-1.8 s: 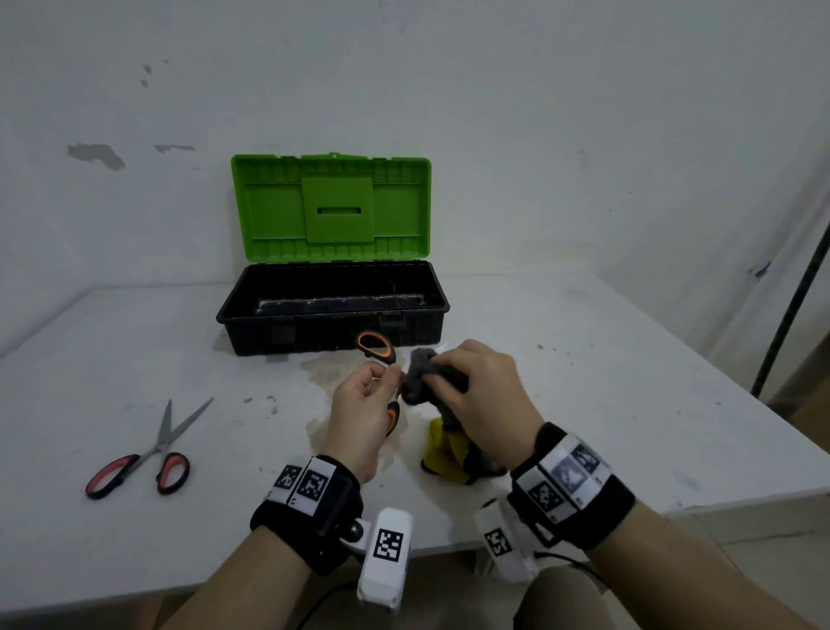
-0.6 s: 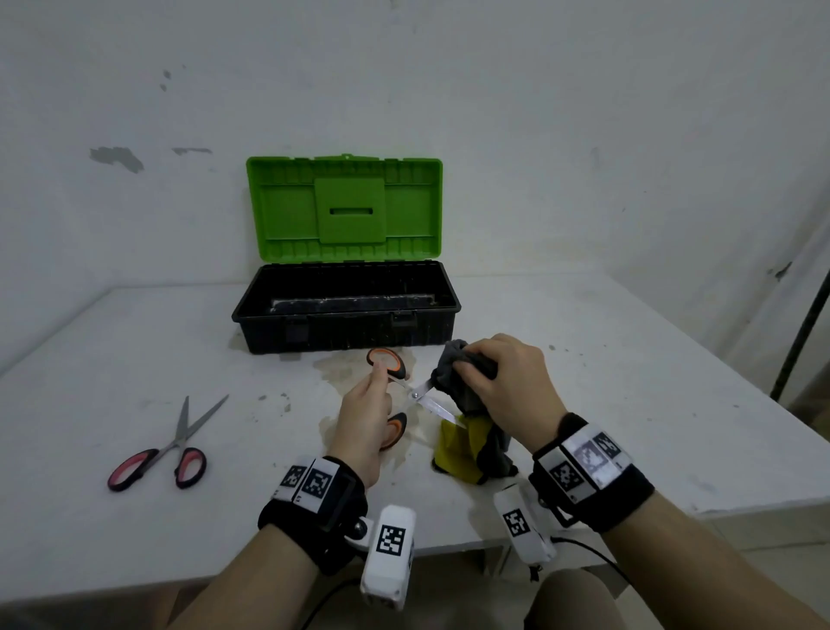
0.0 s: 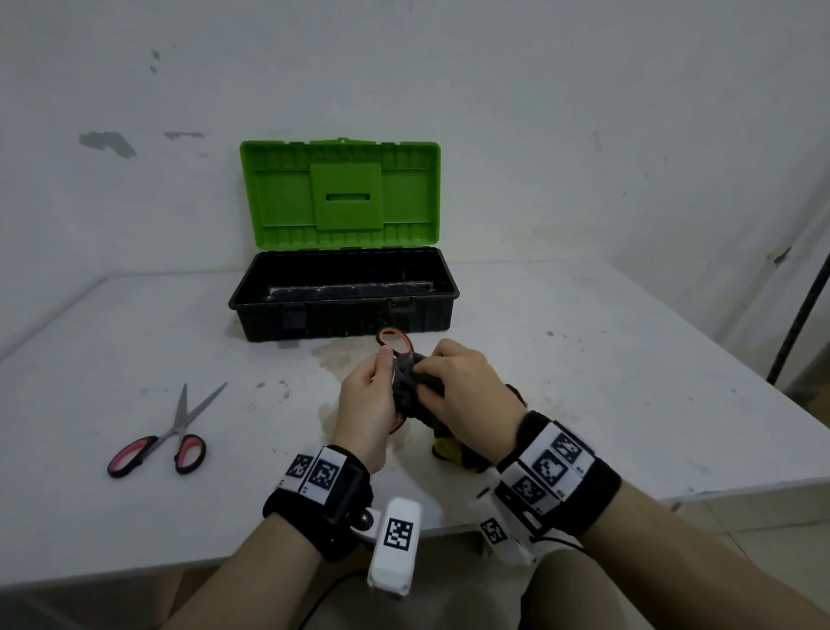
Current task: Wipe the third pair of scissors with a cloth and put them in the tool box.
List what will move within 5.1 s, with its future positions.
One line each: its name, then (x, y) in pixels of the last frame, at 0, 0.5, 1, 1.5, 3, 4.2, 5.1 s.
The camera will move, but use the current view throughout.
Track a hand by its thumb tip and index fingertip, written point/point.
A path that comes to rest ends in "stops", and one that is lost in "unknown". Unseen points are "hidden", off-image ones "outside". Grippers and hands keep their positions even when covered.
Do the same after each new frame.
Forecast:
orange-and-black handled scissors: (398, 351) (400, 362) (408, 375) (403, 367) (406, 375) (402, 374) (377, 347)
grey and yellow cloth: (441, 418) (437, 425) (474, 408) (451, 442) (460, 435) (453, 436) (478, 440)
left hand: (384, 348)/(417, 363) (377, 344)/(404, 358) (380, 347)/(404, 354) (395, 344)/(416, 347) (383, 344)/(406, 348) (389, 341)/(410, 355) (343, 324)/(368, 337)
right hand: (419, 382)/(414, 383) (426, 393)/(413, 388) (473, 329)/(464, 320) (413, 372)/(396, 355) (438, 395)/(429, 384) (427, 385)/(416, 370) (476, 395)/(466, 391)

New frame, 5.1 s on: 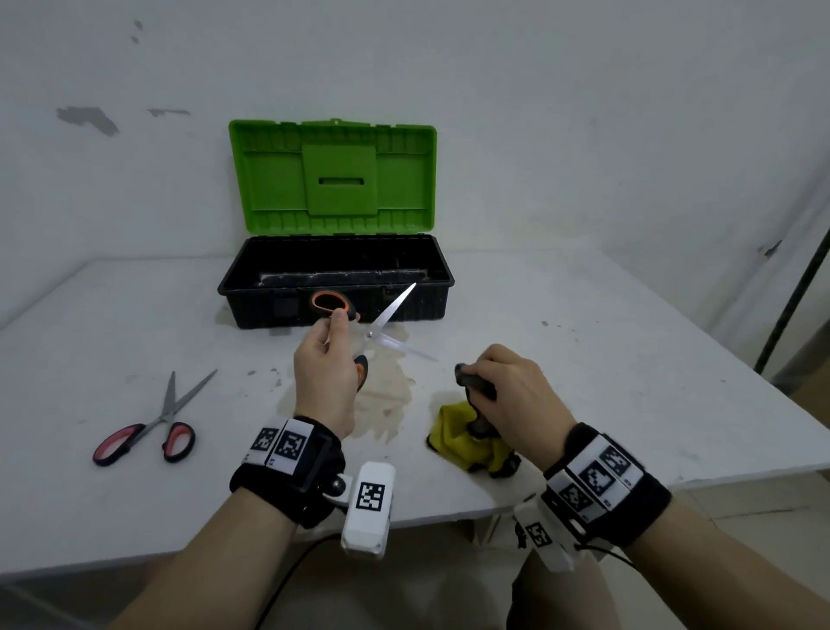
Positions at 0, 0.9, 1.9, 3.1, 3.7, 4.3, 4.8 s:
orange-and-black handled scissors: (371, 334) (369, 332) (378, 359) (410, 370) (412, 372) stops
grey and yellow cloth: (472, 429) (479, 405) (468, 409) (459, 428) (459, 426) (473, 415) (488, 402)
left hand: (337, 310)/(362, 324) (368, 342)/(373, 337) (385, 365)/(369, 383) (424, 382)/(399, 399) (423, 383)/(397, 400) (421, 378)/(396, 396) (419, 385)/(393, 404)
right hand: (471, 384)/(461, 379) (481, 338)/(474, 323) (460, 353)/(453, 333) (434, 384)/(423, 369) (438, 379)/(432, 364) (453, 360)/(444, 347) (485, 331)/(480, 327)

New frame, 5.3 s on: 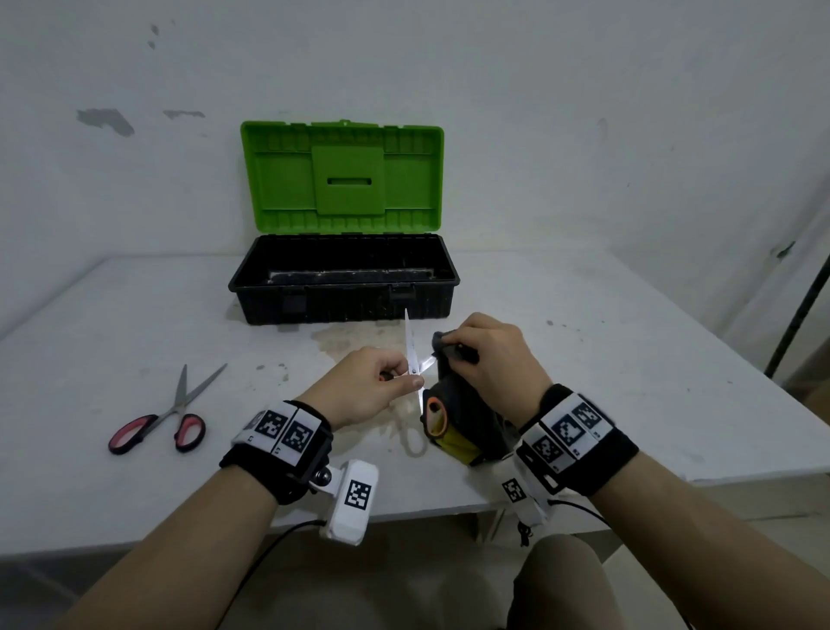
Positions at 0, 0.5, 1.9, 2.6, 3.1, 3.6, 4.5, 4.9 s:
orange-and-black handled scissors: (415, 372) (390, 352) (378, 376) (396, 371) (394, 365) (398, 361) (388, 353) (399, 356)
grey and yellow cloth: (464, 409) (477, 398) (471, 402) (474, 403) (473, 401) (456, 410) (450, 399) (448, 404)
left hand: (424, 376)/(397, 394) (389, 365)/(385, 357) (359, 315)/(367, 328) (371, 341)/(376, 347) (364, 325)/(369, 335) (366, 318)/(377, 331) (359, 310)/(371, 322) (362, 320)/(372, 329)
right hand: (448, 356)/(440, 347) (469, 331)/(463, 324) (462, 344)/(451, 335) (466, 340)/(458, 330) (465, 341)/(460, 327) (437, 360)/(429, 335) (428, 346)/(426, 314) (433, 340)/(428, 335)

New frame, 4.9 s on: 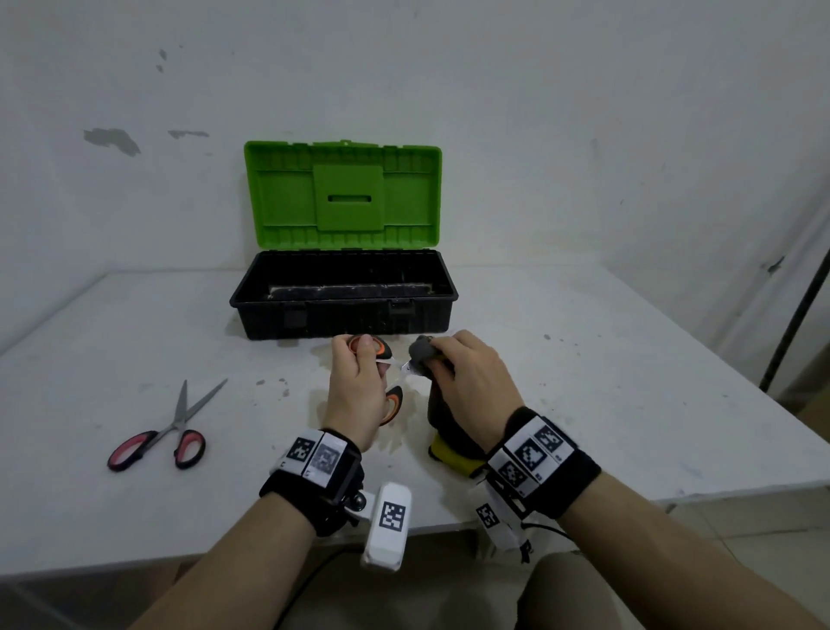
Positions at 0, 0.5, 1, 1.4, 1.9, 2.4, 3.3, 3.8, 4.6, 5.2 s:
orange-and-black handled scissors: (399, 372) (412, 369) (411, 375) (408, 376) (413, 374) (413, 374) (409, 373) (411, 373) (415, 379) (401, 375)
grey and yellow cloth: (447, 420) (480, 426) (461, 440) (462, 443) (474, 435) (484, 422) (451, 438) (455, 433) (459, 430) (448, 437)
left hand: (362, 335)/(373, 344) (368, 333)/(379, 341) (376, 336)/(389, 348) (374, 337)/(386, 345) (371, 338)/(384, 346) (369, 337)/(382, 344) (377, 334)/(393, 362) (372, 333)/(389, 357) (368, 339)/(388, 360) (362, 333)/(381, 357)
right hand: (433, 356)/(428, 350) (462, 326)/(468, 319) (432, 363)/(430, 355) (430, 370)/(423, 359) (448, 356)/(441, 347) (466, 337)/(463, 341) (411, 368)/(423, 378) (414, 362)/(409, 355) (428, 354)/(429, 352) (415, 372)/(416, 368)

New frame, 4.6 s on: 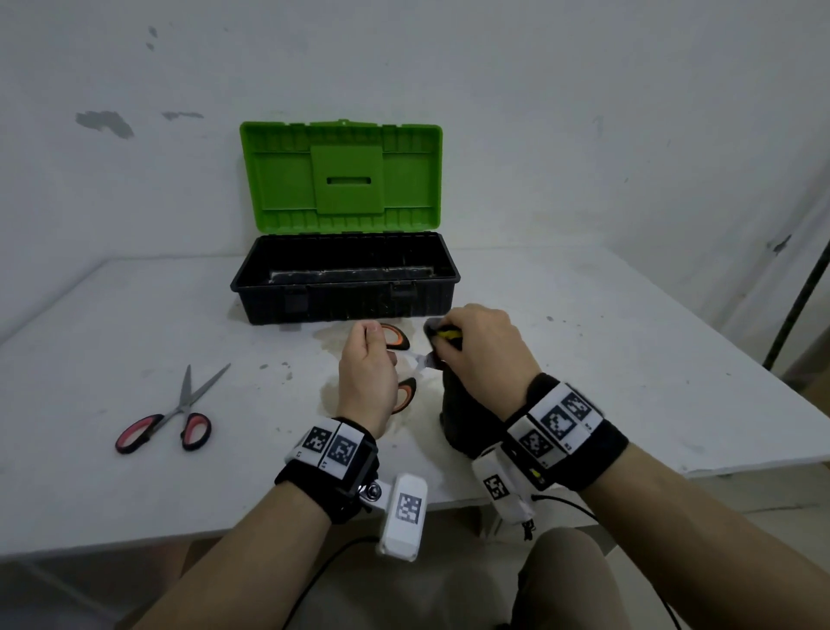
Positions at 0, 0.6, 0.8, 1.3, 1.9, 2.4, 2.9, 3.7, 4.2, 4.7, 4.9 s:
orange-and-black handled scissors: (418, 360) (404, 356) (403, 353) (410, 358) (397, 337) (382, 341) (423, 311) (432, 284) (412, 292) (412, 270) (408, 232)
grey and yellow cloth: (463, 409) (451, 416) (451, 423) (452, 418) (484, 407) (489, 399) (488, 411) (482, 415) stops
left hand: (370, 320)/(390, 341) (364, 315)/(383, 338) (359, 313)/(379, 333) (369, 318)/(390, 343) (339, 312)/(359, 326) (322, 315)/(350, 325) (363, 297)/(386, 307) (401, 316)/(407, 316) (400, 324)/(404, 327) (377, 299)/(370, 286) (288, 254)/(280, 245)
right hand: (431, 334)/(432, 332) (418, 352)/(419, 349) (420, 361)/(422, 359) (429, 352)/(438, 362) (473, 334)/(479, 342) (489, 317)/(490, 320) (468, 330)/(476, 326) (445, 308)/(442, 308) (422, 302)/(436, 303) (402, 291)/(422, 314) (402, 247)/(419, 270)

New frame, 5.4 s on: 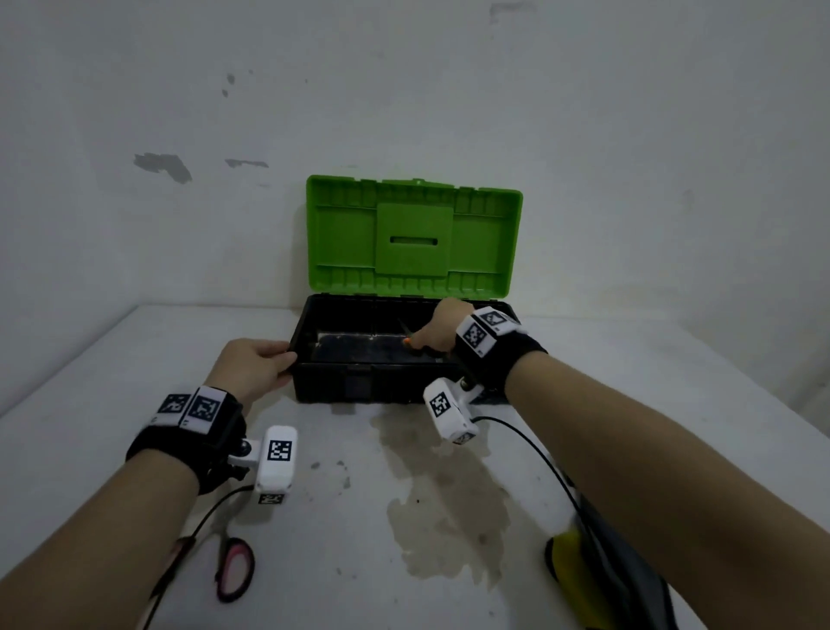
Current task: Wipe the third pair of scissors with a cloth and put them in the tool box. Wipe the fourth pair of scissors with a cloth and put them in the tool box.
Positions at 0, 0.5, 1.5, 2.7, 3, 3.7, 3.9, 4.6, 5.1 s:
red-and-black handled scissors: (223, 535) (223, 535) (216, 542) (510, 541) (516, 528) (526, 524) (533, 526) (562, 518) (545, 509)
grey and yellow cloth: (607, 572) (607, 572) (607, 572) (626, 561) (605, 576) (585, 599) (594, 608) (607, 602) (621, 589)
left hand: (291, 359)/(287, 350) (291, 361)/(288, 351) (207, 514)/(191, 477) (496, 528)/(478, 554) (496, 510)/(478, 543) (517, 521)/(516, 547) (521, 526)/(520, 558) (552, 512)/(529, 542) (539, 513)/(503, 531)
right hand: (405, 341)/(435, 345) (395, 372)/(403, 362) (531, 468)/(535, 474) (631, 473)/(610, 500) (595, 500)/(588, 488) (539, 521)/(537, 463) (544, 516)/(534, 490) (562, 491)/(552, 476) (575, 485)/(573, 472)

